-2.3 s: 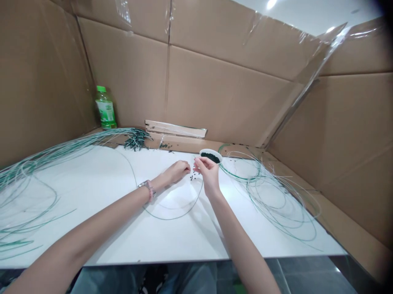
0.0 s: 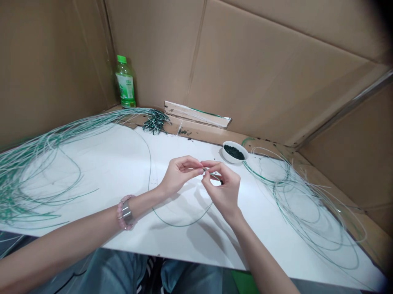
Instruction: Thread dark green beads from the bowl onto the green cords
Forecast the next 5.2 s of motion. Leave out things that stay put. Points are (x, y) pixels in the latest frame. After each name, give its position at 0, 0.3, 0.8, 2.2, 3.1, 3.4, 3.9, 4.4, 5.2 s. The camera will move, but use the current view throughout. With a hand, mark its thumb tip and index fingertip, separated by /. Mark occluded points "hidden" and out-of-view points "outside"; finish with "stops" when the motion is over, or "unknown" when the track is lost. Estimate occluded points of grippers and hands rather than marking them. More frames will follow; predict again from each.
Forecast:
green cord: (168, 225) (168, 227) (165, 230) (162, 231) (176, 216) (180, 218) (169, 230) (166, 230) (165, 231)
left hand: (204, 172)/(201, 168) (203, 169)/(197, 163) (201, 167)/(191, 164) (197, 165)/(185, 161) (212, 172)/(211, 174) (213, 170)/(212, 174) (202, 172)/(200, 169) stops
right hand: (206, 174)/(207, 176) (205, 171)/(203, 172) (210, 169)/(207, 172) (205, 175)/(204, 175) (227, 155)/(226, 158) (225, 157)/(225, 160) (209, 168)/(209, 170) (204, 176)/(206, 177) (204, 177)/(205, 177)

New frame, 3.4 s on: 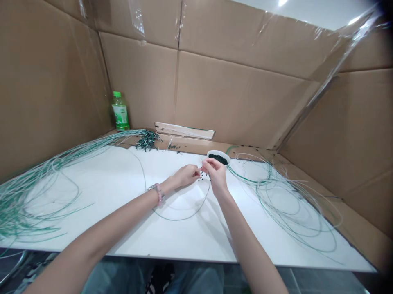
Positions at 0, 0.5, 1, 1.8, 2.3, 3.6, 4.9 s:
green cord: (167, 219) (156, 226) (152, 224) (152, 227) stops
left hand: (199, 177)/(199, 180) (183, 176)/(183, 175) (181, 176)/(182, 176) (182, 177)/(182, 176) (180, 174)/(180, 173) (181, 176)/(181, 174) (184, 177)/(183, 175)
right hand: (202, 161)/(203, 164) (188, 171)/(189, 174) (184, 179)/(185, 179) stops

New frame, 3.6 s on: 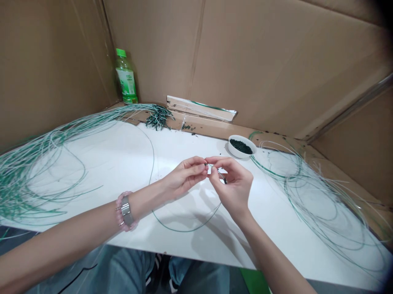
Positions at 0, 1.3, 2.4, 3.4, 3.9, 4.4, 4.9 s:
green cord: (169, 229) (169, 230) (162, 234) (159, 235) (164, 228) (182, 208) (175, 226)
left hand: (206, 168)/(204, 163) (209, 168)/(207, 166) (207, 164)/(204, 163) (203, 161)/(201, 163) (206, 158)/(207, 158) (219, 170)/(219, 171) (206, 158)/(203, 158)
right hand: (212, 169)/(213, 170) (210, 168)/(209, 170) (213, 166)/(208, 169) (207, 169)/(205, 170) (214, 159)/(214, 161) (246, 149)/(243, 151) (224, 156)/(223, 158)

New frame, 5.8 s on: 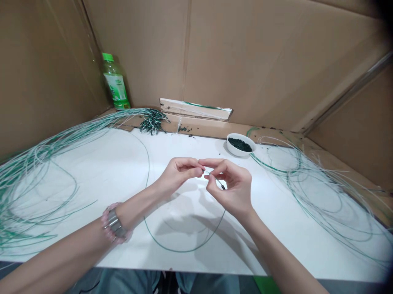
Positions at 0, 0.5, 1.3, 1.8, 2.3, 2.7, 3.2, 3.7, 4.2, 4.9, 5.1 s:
green cord: (162, 247) (162, 249) (157, 248) (156, 251) (156, 252) (162, 250) (160, 246) (168, 236) (184, 228) (176, 239) (168, 247)
left hand: (204, 171)/(202, 170) (205, 170)/(204, 171) (201, 163)/(200, 163) (202, 166)/(202, 166) (202, 167)/(203, 167) (201, 166)/(201, 167) (199, 165)/(198, 169) (207, 160)/(208, 161) (221, 166)/(222, 169) (208, 159)/(203, 153) (200, 159)/(197, 154)
right hand: (208, 180)/(211, 181) (208, 177)/(209, 179) (212, 167)/(209, 168) (211, 169)/(205, 172) (211, 169)/(205, 172) (209, 171)/(202, 173) (209, 171)/(206, 170) (219, 156)/(218, 160) (240, 145)/(237, 151) (220, 157)/(217, 160) (210, 166)/(210, 169)

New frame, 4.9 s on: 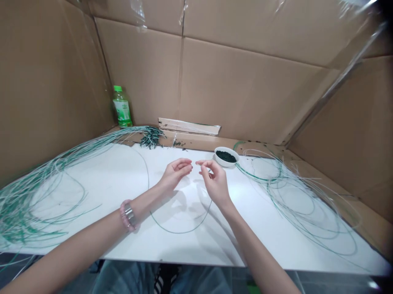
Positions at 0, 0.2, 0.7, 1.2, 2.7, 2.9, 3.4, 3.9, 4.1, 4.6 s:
green cord: (166, 231) (159, 236) (159, 231) (159, 232) (153, 238) (153, 238) (154, 237) (153, 239) (154, 238) (159, 229)
left hand: (194, 167)/(191, 163) (186, 168)/(185, 164) (188, 171)/(186, 167) (190, 173)/(186, 168) (191, 173)/(185, 165) (190, 173)/(185, 165) (191, 175)/(187, 167) (190, 173)/(186, 165) (188, 171)/(182, 164) (192, 174)/(189, 170)
right hand: (202, 166)/(200, 168) (194, 173)/(195, 175) (194, 176)/(194, 177) (194, 178)/(194, 179) (195, 176)/(193, 177) (195, 176)/(192, 177) (194, 176)/(191, 176) (191, 175)/(190, 175) (196, 178)/(193, 178) (206, 164)/(205, 166)

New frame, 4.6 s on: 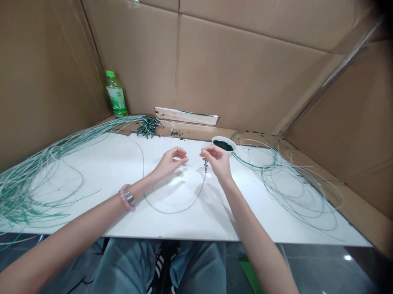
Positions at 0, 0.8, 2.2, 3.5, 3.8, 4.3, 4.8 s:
green cord: (158, 211) (171, 205) (156, 218) stops
left hand: (190, 161)/(187, 158) (199, 160)/(198, 162) (191, 159)/(187, 156) (191, 162)/(187, 159) (190, 158)/(186, 155) stops
right hand: (203, 152)/(203, 153) (206, 149)/(204, 151) (192, 162)/(196, 164) stops

